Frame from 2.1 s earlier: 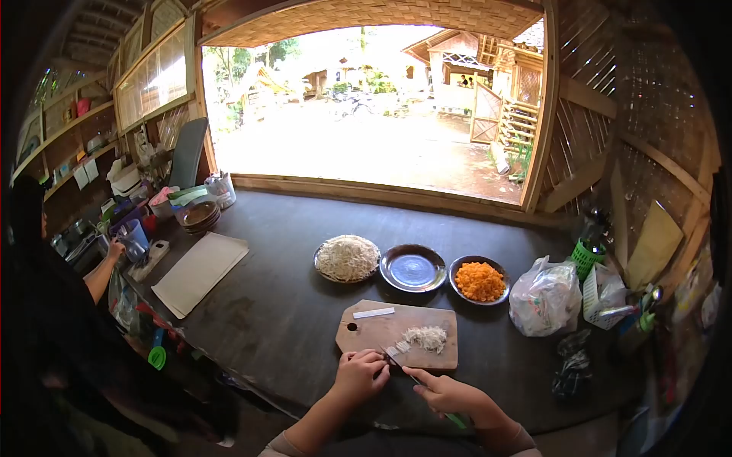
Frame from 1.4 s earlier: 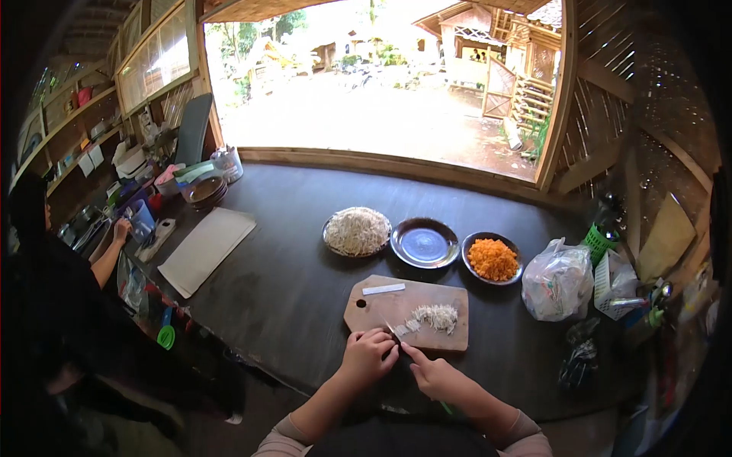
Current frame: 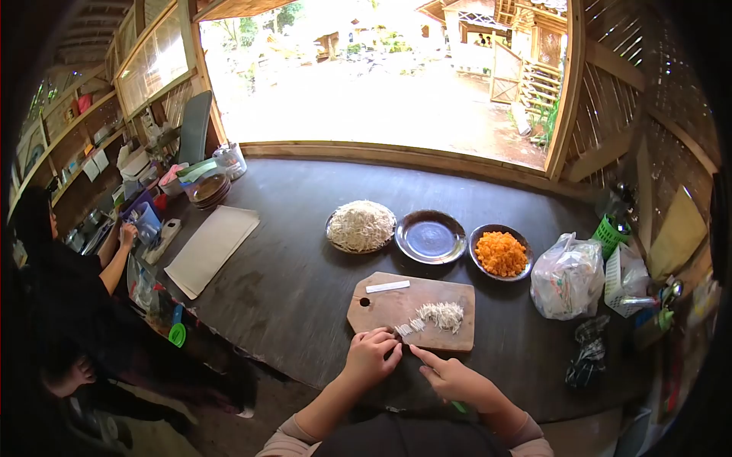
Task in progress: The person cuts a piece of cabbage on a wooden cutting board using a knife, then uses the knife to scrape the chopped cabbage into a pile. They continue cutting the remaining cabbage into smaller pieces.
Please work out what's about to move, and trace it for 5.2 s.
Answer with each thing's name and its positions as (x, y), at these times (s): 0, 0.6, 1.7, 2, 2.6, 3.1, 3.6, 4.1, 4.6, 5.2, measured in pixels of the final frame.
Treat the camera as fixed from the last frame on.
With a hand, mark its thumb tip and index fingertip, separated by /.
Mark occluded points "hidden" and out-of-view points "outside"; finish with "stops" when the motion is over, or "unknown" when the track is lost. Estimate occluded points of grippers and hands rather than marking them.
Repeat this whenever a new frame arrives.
right hand: (422, 367)/(413, 346) (422, 366)/(412, 347) (420, 366)/(414, 344) (414, 359)/(409, 337) (411, 370)/(414, 346) (410, 373)/(410, 353) (404, 367)/(402, 346) (408, 371)/(409, 351) (413, 376)/(413, 356) (407, 373)/(409, 352)

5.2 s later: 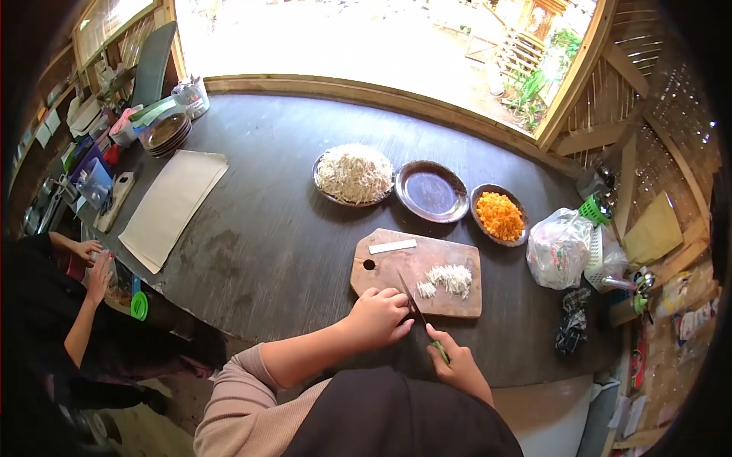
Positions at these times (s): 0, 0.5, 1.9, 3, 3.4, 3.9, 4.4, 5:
green-handled knife: (421, 316) (418, 315) (421, 317) (432, 307) (437, 314) (428, 311) (432, 317) (438, 311)
long white cabbage strip: (392, 246) (392, 246) (392, 246) (393, 246) (392, 245) (392, 245) (392, 247) (397, 261)
left hand: (409, 321)/(402, 312) (409, 323)/(402, 313) (411, 325)/(404, 311) (380, 262)/(381, 251) (381, 263)/(384, 248) (374, 258)/(377, 249) (374, 259)/(377, 255) (380, 270)/(383, 265)
right hand: (431, 347)/(430, 325) (426, 341)/(426, 318) (434, 349)/(433, 326) (441, 335)/(440, 313) (444, 334)/(443, 314) (435, 336)/(434, 321) (441, 339)/(439, 322) (446, 335)/(446, 318)

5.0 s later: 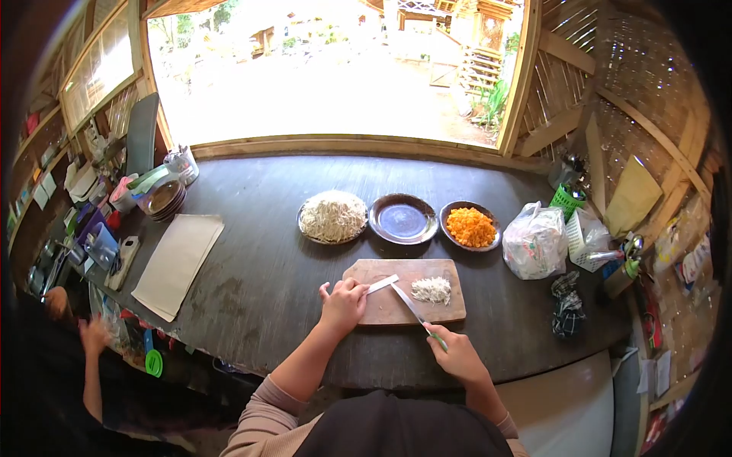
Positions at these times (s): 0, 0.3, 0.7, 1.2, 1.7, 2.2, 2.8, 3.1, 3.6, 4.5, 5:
long white cabbage strip: (381, 284) (389, 300) (398, 301) (401, 306) (402, 305) hidden hidden hidden hidden hidden hidden
left hand: (364, 292)/(366, 287) (371, 308)/(375, 302) (391, 318)/(398, 305) (390, 317)/(401, 306) (385, 320)/(398, 308) (386, 322)/(400, 306) (387, 324)/(399, 306) (391, 326)/(400, 308) (390, 326)/(397, 308) (390, 326)/(398, 309) (392, 331)/(400, 314)
right hand: (430, 336)/(427, 322) (437, 330)/(436, 314) (432, 339)/(428, 320) (429, 351)/(427, 330) (423, 349)/(420, 328) (423, 343)/(419, 324) (420, 333)/(415, 318) (421, 335)/(415, 318) (422, 333)/(417, 317) (414, 329)/(410, 314) (418, 336)/(414, 321)

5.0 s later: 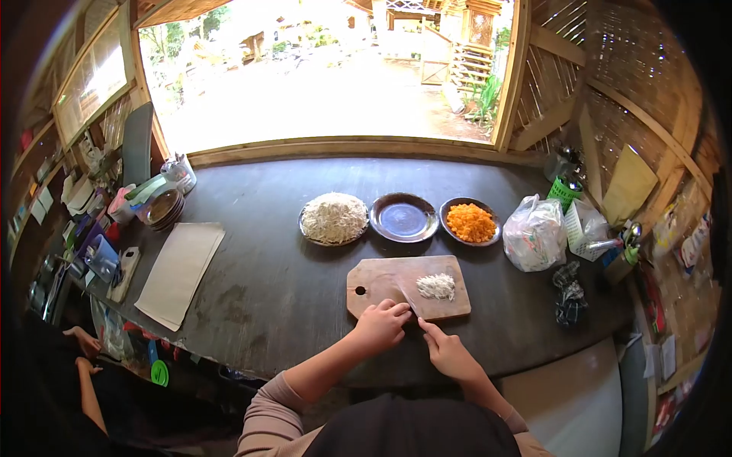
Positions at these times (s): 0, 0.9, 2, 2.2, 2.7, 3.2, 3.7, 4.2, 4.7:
green-handled knife: (417, 315) (420, 317) (468, 283) (476, 281) (473, 286) (427, 332) (426, 327) (423, 332) (419, 329)
long white cabbage strip: hidden hidden (400, 304) (400, 303) (391, 321) (403, 319) (404, 318) (404, 313) hidden
left hand: (399, 329)/(406, 312) (402, 330)/(406, 309) (397, 301)/(382, 271) (396, 303)/(377, 275) (392, 308)/(374, 285) (401, 325)/(399, 320) (399, 323)/(401, 319) (396, 326)/(405, 316) (405, 333)/(401, 325)
right hand: (426, 332)/(420, 318) (429, 332)/(423, 317) (462, 288)/(464, 285) (469, 286)/(468, 286) (469, 290)/(469, 291) (438, 345)/(432, 328) (439, 343)/(433, 325) (432, 349)/(427, 330) (427, 352)/(422, 333)

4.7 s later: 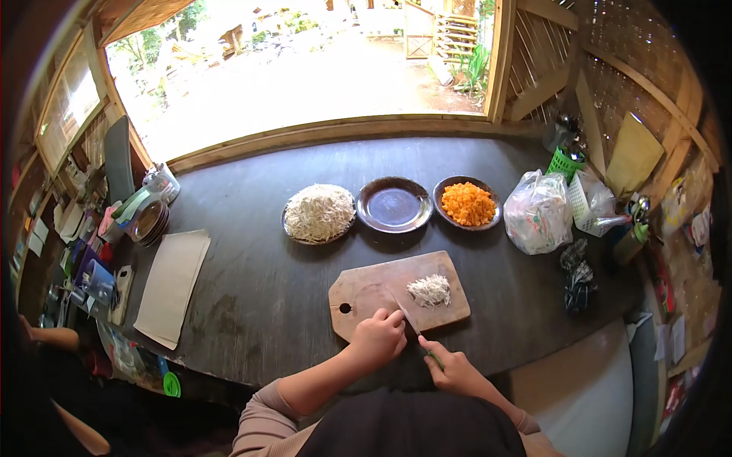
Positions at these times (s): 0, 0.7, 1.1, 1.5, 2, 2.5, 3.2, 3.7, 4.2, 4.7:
green-handled knife: (416, 332) (405, 317) (414, 331) (410, 324) (413, 330) (410, 328) (412, 329) (417, 335) (410, 325) (415, 334)
right hand: (426, 358)/(421, 336) (415, 337)/(408, 317) (424, 355)/(419, 333) (420, 345)/(414, 326) (424, 353)/(418, 333) (421, 348)/(415, 328) (422, 352)/(417, 332) (427, 357)/(421, 337) (419, 345)/(414, 328) (424, 357)/(420, 337)

